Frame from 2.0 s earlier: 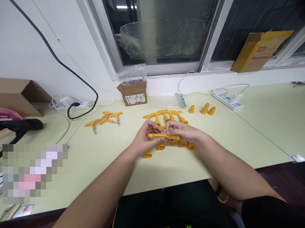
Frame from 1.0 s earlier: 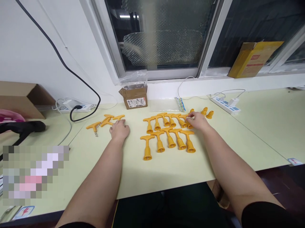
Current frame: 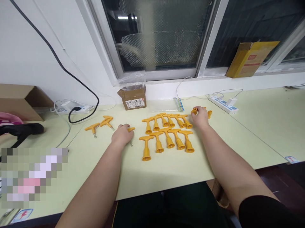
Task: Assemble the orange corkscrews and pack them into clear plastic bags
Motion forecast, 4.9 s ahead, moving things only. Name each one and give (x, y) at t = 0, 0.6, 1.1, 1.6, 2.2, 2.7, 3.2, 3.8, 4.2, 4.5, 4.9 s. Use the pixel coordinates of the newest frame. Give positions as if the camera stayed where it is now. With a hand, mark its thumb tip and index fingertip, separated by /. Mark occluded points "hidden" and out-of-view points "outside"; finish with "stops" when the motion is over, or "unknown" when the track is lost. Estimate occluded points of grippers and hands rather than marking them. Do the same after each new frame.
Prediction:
orange corkscrew T-handle: (130, 130) (133, 121) (146, 125) (150, 131) (144, 127) (147, 121) (140, 124) (141, 122) (140, 124) stops
orange corkscrew sleeve: (194, 111) (171, 119) (164, 127) (165, 131) (162, 127) (159, 132) (139, 135) (139, 132) stops
left hand: (132, 132)/(130, 126) (135, 118)/(134, 123) (151, 123)/(148, 128) (161, 135)/(152, 132) (157, 130)/(147, 128) (152, 125)/(143, 121) (141, 127)/(135, 121) (141, 125)/(140, 121) (139, 124)/(140, 125) (138, 126)/(140, 126) (138, 127)/(140, 127)
right hand: (193, 113)/(193, 109) (173, 122)/(172, 117) (165, 131)/(164, 127) (163, 127)/(167, 130) (163, 130)/(163, 127) (161, 127)/(162, 131) (172, 120)/(173, 120) (174, 119)/(176, 119) (161, 136)/(159, 136) (140, 172)/(134, 165) (146, 171)/(140, 166)

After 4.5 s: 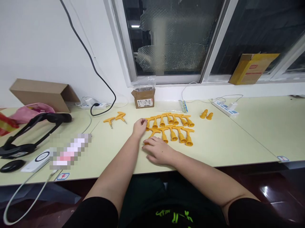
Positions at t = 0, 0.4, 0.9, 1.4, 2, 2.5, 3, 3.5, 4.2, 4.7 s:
orange corkscrew T-handle: (120, 117) (120, 117) (122, 117) (137, 132) (132, 126) (149, 116) (153, 121) (155, 123) (157, 126) (153, 122)
orange corkscrew sleeve: (210, 116) (210, 116) (211, 116) (211, 116) (209, 112) (180, 113) (175, 120) (171, 123) (172, 128) (170, 124)
left hand: (147, 121)/(148, 122) (147, 122)/(148, 123) (129, 123)/(128, 122) (138, 123)/(138, 122) (134, 120)/(132, 122) (156, 115)/(150, 116) (161, 121)/(154, 120) (164, 122)/(159, 121) (169, 128)/(159, 125) (166, 125)/(156, 122)
right hand: (148, 157)/(143, 151) (152, 157)/(147, 152) (197, 115)/(196, 111) (207, 118)/(211, 113) (208, 114)/(211, 110) (179, 116)/(178, 112) (174, 122)/(175, 118) (170, 125)/(169, 122) (169, 123)/(171, 128) (169, 125)/(171, 126)

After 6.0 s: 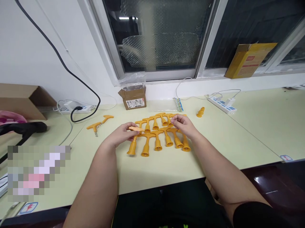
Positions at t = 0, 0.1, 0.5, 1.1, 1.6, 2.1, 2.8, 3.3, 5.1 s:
orange corkscrew T-handle: (136, 130) (137, 133) (138, 137) stops
orange corkscrew sleeve: (132, 148) (132, 151) (135, 154) stops
orange corkscrew T-handle: (108, 118) (108, 118) (108, 118) (108, 118) (108, 118) (107, 117) (121, 119) (122, 119) (134, 119)
left hand: (142, 132)/(138, 129) (142, 137)/(139, 133) (142, 141)/(135, 134) (147, 138)/(136, 133) (127, 125)/(124, 125) (117, 121)/(114, 119) (120, 124)/(121, 123) (122, 125)/(119, 123) (141, 120)/(132, 122)
right hand: (170, 121)/(172, 123) (170, 122)/(172, 123) (171, 122)/(172, 123) (180, 115)/(182, 117) (190, 113)/(190, 114) (202, 114)/(202, 111) (193, 115)/(194, 110) (195, 115)/(195, 110) unknown

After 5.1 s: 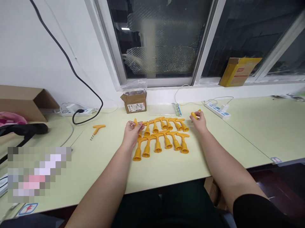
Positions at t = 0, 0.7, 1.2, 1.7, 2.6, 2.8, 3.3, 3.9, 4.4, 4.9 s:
orange corkscrew T-handle: (136, 122) (148, 128) (147, 130) (151, 134) (154, 136) (167, 126) (197, 139) (191, 138) stops
orange corkscrew sleeve: hidden (166, 128) (166, 132) (169, 137) (174, 143) (184, 136) (203, 151) (200, 153) stops
orange corkscrew T-handle: (99, 127) (99, 127) (99, 127) (99, 127) (99, 127) (99, 127) (99, 127) (122, 120) (134, 124) (132, 127)
left hand: (142, 123)/(133, 126) (156, 129)/(151, 123) (159, 132)/(149, 131) (164, 139)/(154, 137) (162, 143)/(156, 134) (140, 129)/(137, 125) (106, 136)/(101, 132) (116, 122)/(107, 119) (132, 120)/(136, 117) (139, 125)/(140, 120)

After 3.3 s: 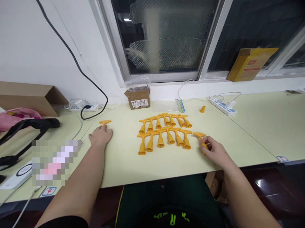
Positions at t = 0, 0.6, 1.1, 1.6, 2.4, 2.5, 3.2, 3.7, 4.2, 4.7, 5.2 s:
orange corkscrew T-handle: (105, 122) (126, 116) (137, 120) (136, 123) (149, 122) (148, 122) (149, 125) (145, 122) (148, 125) (128, 111) (134, 123)
orange corkscrew sleeve: (203, 110) (203, 110) (203, 108) (204, 108) (166, 124) (166, 125) (164, 126) (162, 124) (165, 128) (136, 122) (133, 133)
left hand: (112, 130)/(106, 126) (121, 117)/(112, 115) (135, 116)/(139, 113) (143, 120)/(143, 115) (158, 123)/(154, 119) (158, 123)/(154, 120) (162, 130)/(155, 122) (158, 124)/(149, 121) (160, 128)/(152, 123) (133, 114)/(131, 115) (136, 127)/(132, 123)
right hand: (201, 147)/(202, 145) (200, 118)/(206, 111) (202, 110)/(205, 108) (203, 109)/(204, 107) (168, 127)/(167, 122) (167, 128)/(166, 124) (165, 126)/(166, 128) (165, 127)/(166, 121) (165, 121)/(166, 131) (161, 130)/(161, 134) (160, 136)/(160, 135)

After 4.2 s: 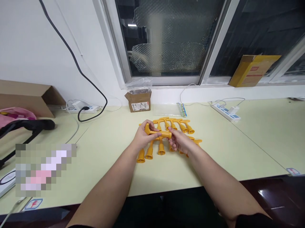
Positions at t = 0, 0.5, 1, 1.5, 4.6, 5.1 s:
orange corkscrew T-handle: (148, 130) (128, 114) (134, 126) (136, 127) stops
orange corkscrew sleeve: (166, 134) (135, 125) (132, 137) (133, 136) stops
clear plastic bag with printed header: (170, 110) (170, 110) (170, 110) (170, 110) (208, 122) (209, 123)
left hand: (161, 134)/(153, 127) (133, 118)/(130, 118) (135, 131)/(131, 127) (135, 130)/(133, 128) unknown
right hand: (167, 126)/(168, 137) (163, 136)/(162, 140) (162, 142)/(161, 141) (165, 139)/(165, 137) (221, 129)/(225, 130) (221, 129)/(225, 130)

